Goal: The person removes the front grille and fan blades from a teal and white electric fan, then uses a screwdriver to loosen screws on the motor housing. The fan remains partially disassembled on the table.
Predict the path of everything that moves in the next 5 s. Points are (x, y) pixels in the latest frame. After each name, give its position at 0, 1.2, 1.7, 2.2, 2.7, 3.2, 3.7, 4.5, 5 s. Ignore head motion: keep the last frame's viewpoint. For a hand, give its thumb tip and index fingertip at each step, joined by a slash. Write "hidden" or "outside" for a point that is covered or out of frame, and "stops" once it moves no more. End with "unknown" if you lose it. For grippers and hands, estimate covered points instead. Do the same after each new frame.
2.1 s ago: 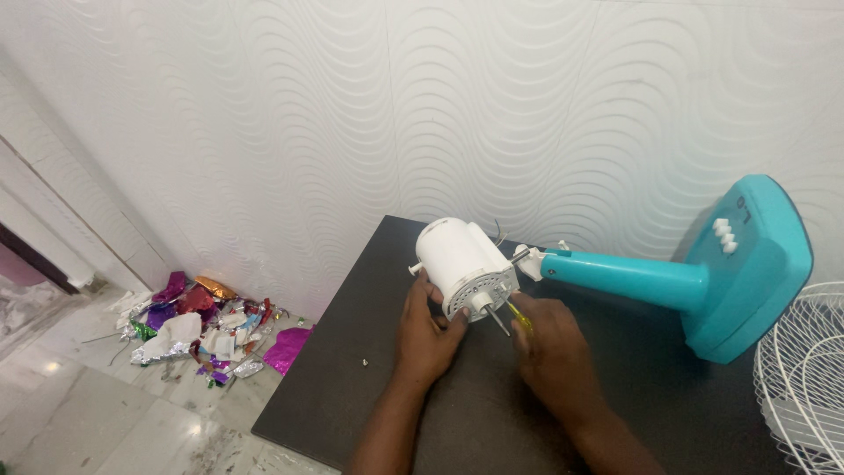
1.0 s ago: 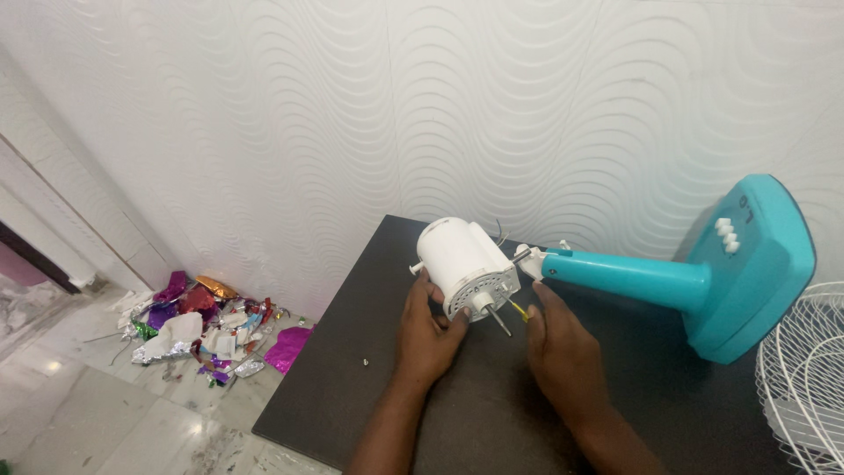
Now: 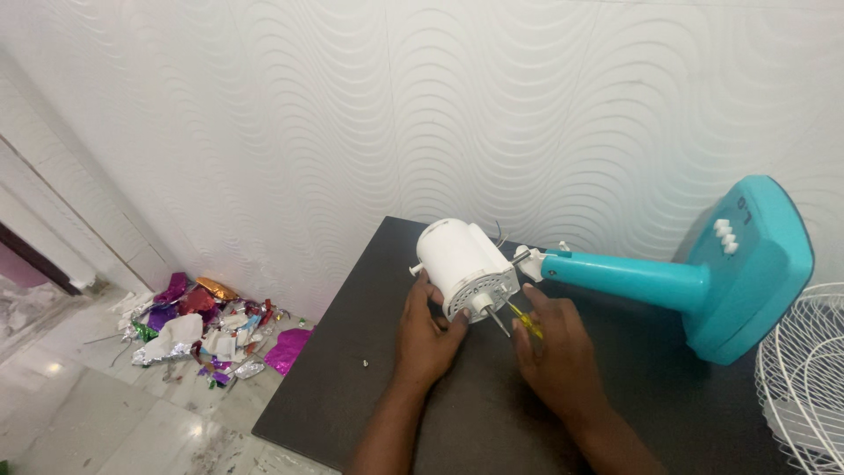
yellow-handled screwdriver: (522, 318) (517, 314) (520, 315) (517, 312) (518, 310) (526, 322) (555, 310) stops
white fan motor housing: (466, 268) (463, 267) (464, 266) (464, 267) (464, 267) (468, 270) (482, 282) stops
left hand: (463, 316)/(423, 272) (464, 311)/(426, 267) (462, 310)/(425, 266) (464, 312)/(426, 268) (463, 312)/(424, 269) (465, 313)/(440, 299) (487, 328)/(458, 309) stops
right hand: (517, 323)/(527, 284) (514, 325)/(517, 293) (519, 324)/(524, 294) (522, 319)/(524, 298) (526, 317)/(529, 292) (526, 331)/(526, 310) (520, 315)/(523, 329) (522, 315)/(527, 321) (523, 317)/(528, 322)

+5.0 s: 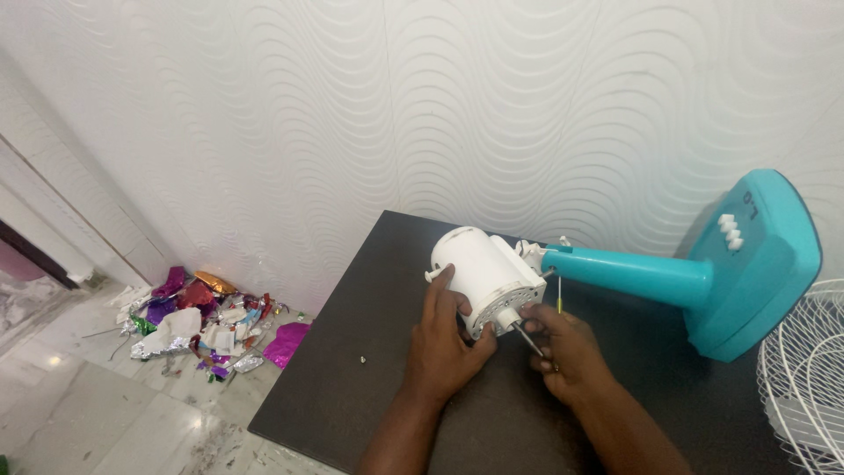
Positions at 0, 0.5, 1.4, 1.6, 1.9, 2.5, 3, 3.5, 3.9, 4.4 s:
yellow-handled screwdriver: (559, 302) (561, 303) (562, 305) (562, 305) (563, 306) (552, 309) (539, 316) (518, 338) (528, 321) (522, 321)
white fan motor housing: (487, 277) (487, 278) (478, 272) (469, 267) (467, 267) (464, 262) (466, 262) (476, 258) stops
small silver screw: hidden hidden hidden (524, 306) (520, 307) (513, 311) (503, 316) (482, 333) (472, 328) (366, 348)
left hand: (490, 327)/(463, 308) (490, 328)/(463, 309) (478, 316)/(449, 298) (471, 311)/(442, 297) (469, 310)/(433, 282) (466, 305)/(436, 290) (467, 309)/(444, 296) (477, 334)/(477, 324) (466, 330)/(465, 327) (350, 348)/(358, 341)
right hand: (525, 311)/(530, 316) (523, 310)/(530, 315) (529, 314)/(538, 316) (528, 313)/(538, 316) (524, 315)/(530, 313) (516, 318)/(518, 317) (505, 321)/(509, 316) (488, 342)/(496, 325) (508, 319)/(519, 298) (505, 323)/(518, 294)

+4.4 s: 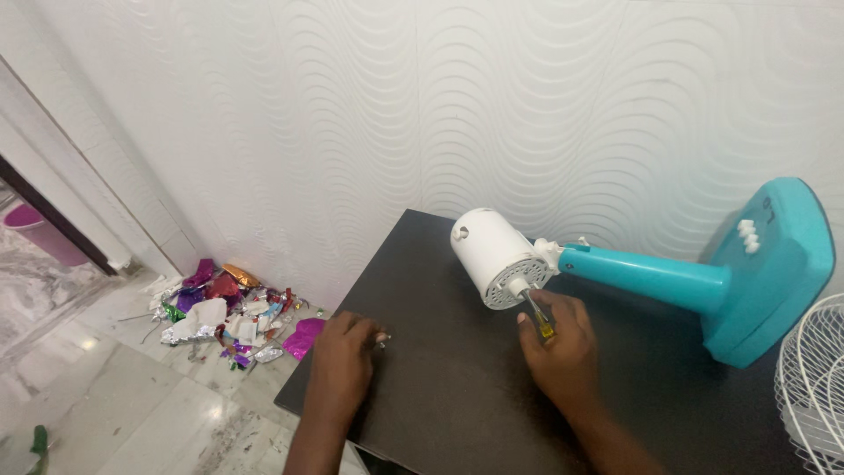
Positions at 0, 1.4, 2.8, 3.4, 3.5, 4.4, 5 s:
left hand: (372, 335)/(381, 329) (377, 347)/(372, 344) (375, 342)/(368, 339) (370, 339)/(365, 331) (370, 342)/(367, 333) (371, 332)/(366, 316) (499, 296)/(477, 279)
right hand: (524, 320)/(537, 293) (524, 322)/(537, 293) (525, 321)/(537, 295) (524, 321)/(537, 294) (525, 321)/(537, 294) (534, 309)/(536, 318) (533, 316)/(533, 319)

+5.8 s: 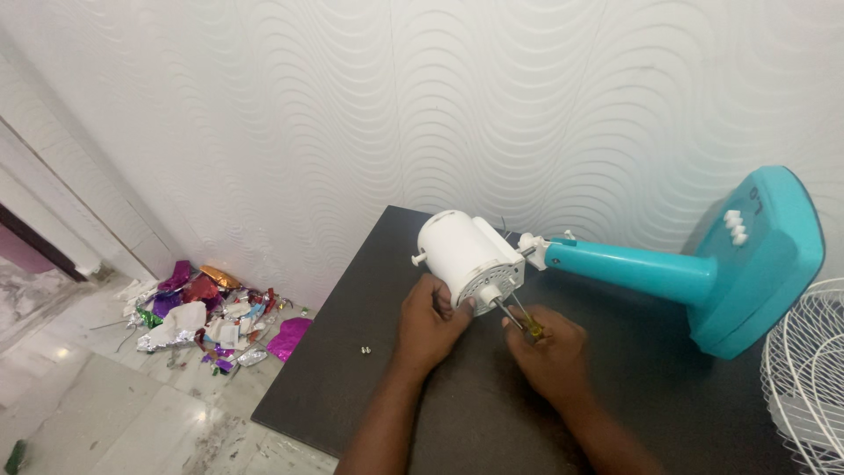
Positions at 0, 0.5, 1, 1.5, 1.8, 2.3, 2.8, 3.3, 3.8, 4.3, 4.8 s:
right hand: (507, 321)/(514, 309) (522, 317)/(528, 297) (524, 318)/(524, 304) (522, 315)/(523, 304) (524, 317)/(525, 306) (519, 321)/(523, 298) (514, 318)/(523, 290) (517, 317)/(528, 283) (516, 314)/(529, 282) (519, 312)/(529, 284) (513, 318)/(523, 289)

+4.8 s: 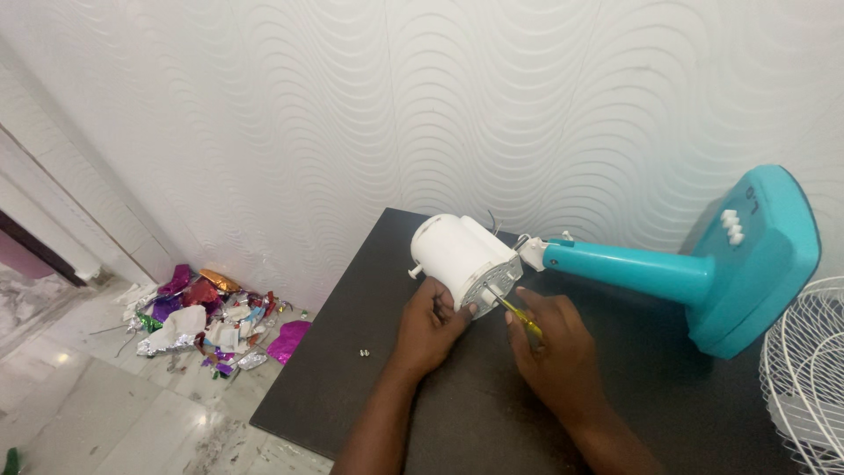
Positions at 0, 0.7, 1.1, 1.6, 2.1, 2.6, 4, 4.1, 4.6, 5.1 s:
white fan motor housing: (464, 264) (465, 264) (466, 268) (475, 274) stops
left hand: (473, 309)/(454, 308) (474, 307)/(455, 306) (481, 320)/(462, 317) (490, 331)/(470, 327) stops
right hand: (512, 320)/(522, 292) (511, 320)/(517, 301) (521, 316)/(528, 311) (507, 314)/(514, 302) (510, 310)/(521, 297) (505, 307)/(516, 295) (501, 304)/(513, 298) (501, 305)/(516, 299) (506, 304)/(518, 294) (511, 307)/(521, 298)

